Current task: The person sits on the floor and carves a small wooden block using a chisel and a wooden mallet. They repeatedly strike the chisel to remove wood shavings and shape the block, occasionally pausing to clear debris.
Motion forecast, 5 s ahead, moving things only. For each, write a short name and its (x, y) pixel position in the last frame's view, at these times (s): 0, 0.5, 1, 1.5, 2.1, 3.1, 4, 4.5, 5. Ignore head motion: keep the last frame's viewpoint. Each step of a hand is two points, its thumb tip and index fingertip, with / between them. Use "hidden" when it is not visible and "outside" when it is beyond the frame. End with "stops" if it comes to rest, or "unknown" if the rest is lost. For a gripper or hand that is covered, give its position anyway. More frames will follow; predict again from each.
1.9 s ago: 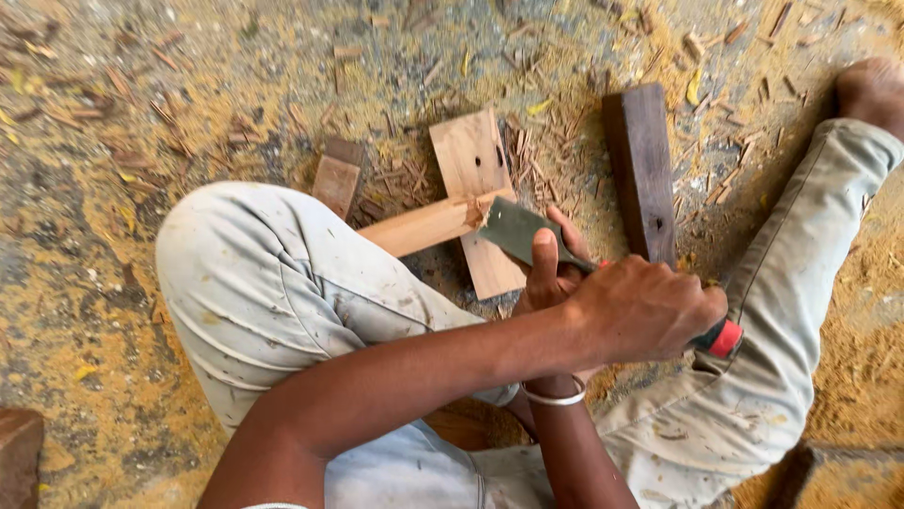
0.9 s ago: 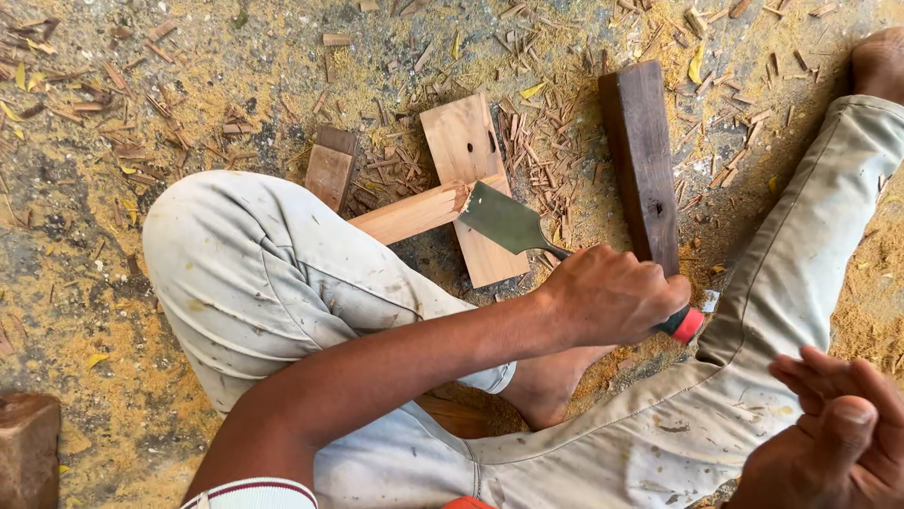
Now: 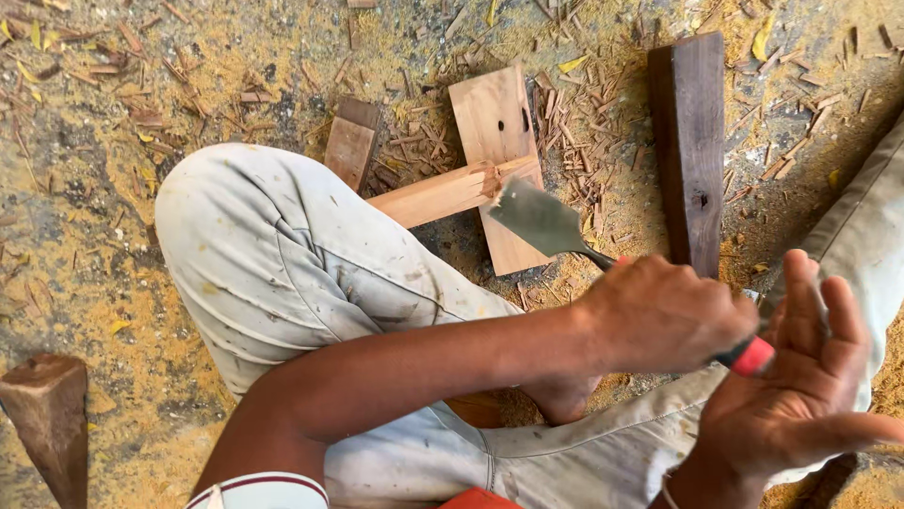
wide chisel with green and red handle: (621, 269) (601, 275) (606, 271) (587, 239) (533, 186) (629, 190) (634, 186) (549, 155) (637, 194)
left hand: (733, 329)/(701, 320) (690, 324)/(670, 324) (706, 322)/(673, 315) (678, 290)/(659, 289) (662, 264)/(628, 261) (771, 211)/(733, 220) (783, 206)/(745, 210) (719, 153)/(671, 172) (788, 200)/(742, 210)
right hand: (873, 446)/(819, 306) outside/(872, 331) (892, 431)/(840, 276) (835, 408)/(764, 287) (786, 288)/(723, 153) (901, 282)/(802, 169) (851, 274)/(790, 174) (755, 192)/(713, 107) (816, 280)/(792, 189)

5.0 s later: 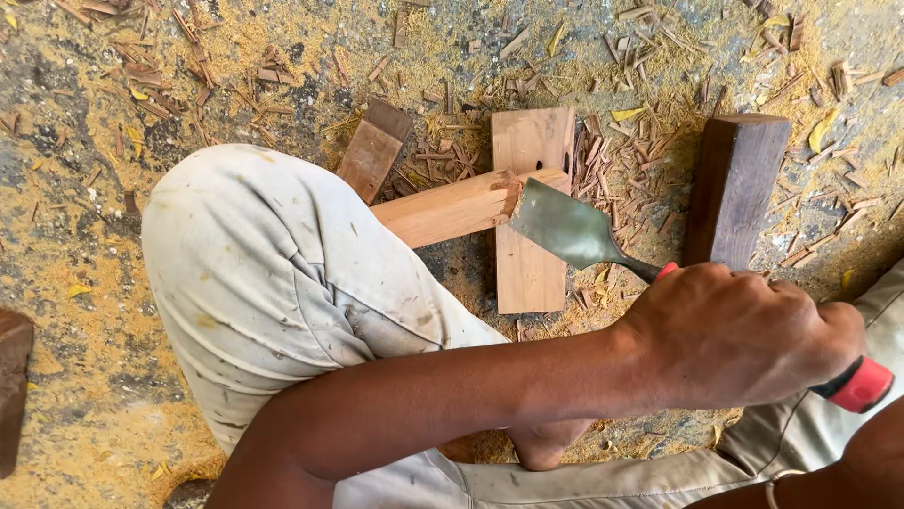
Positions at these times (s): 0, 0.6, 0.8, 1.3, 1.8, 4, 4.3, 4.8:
wide chisel with green and red handle: (670, 277) (675, 270) (582, 212) (679, 222) outside (531, 365) (573, 349) (480, 365)
left hand: (827, 329)/(776, 325) (832, 320)/(798, 309) (827, 297)/(794, 276) outside/(869, 289) unknown
right hand: (853, 438)/(842, 330) (800, 369)/(802, 284) (741, 306)/(749, 227) (632, 326)/(652, 273) (539, 293)/(553, 279) (509, 274)/(519, 254) (561, 268)/(576, 250) (542, 272)/(549, 253)

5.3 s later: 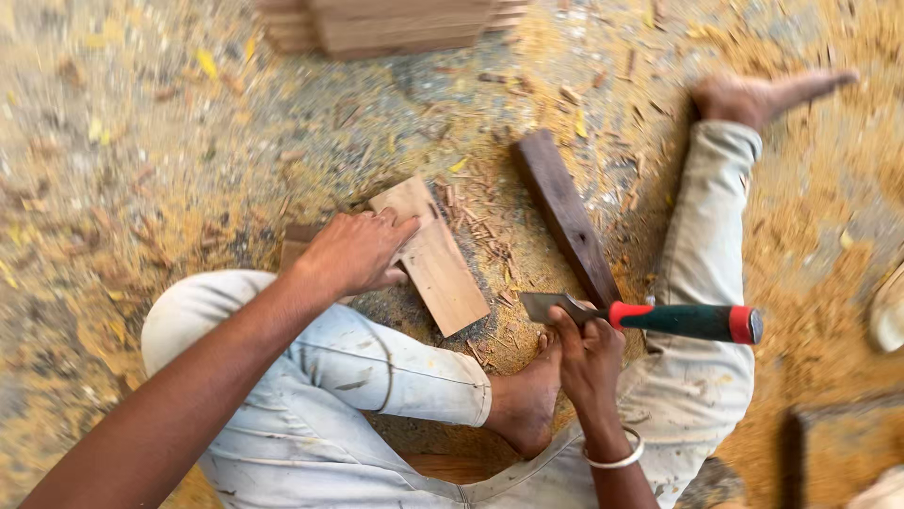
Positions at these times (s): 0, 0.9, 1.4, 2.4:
wide chisel with green and red handle: (630, 317) (675, 338) (627, 317) (600, 298)
light wooden workpiece with tenon: (353, 247) (355, 255) (367, 276) (382, 282)
left hand: (404, 275)/(408, 225) (350, 263)/(358, 227) (387, 304)/(373, 244) (496, 314)/(488, 321)
right hand: (556, 313)/(558, 321) (612, 322)/(598, 319) (571, 309)/(564, 309) (537, 305)/(526, 300)

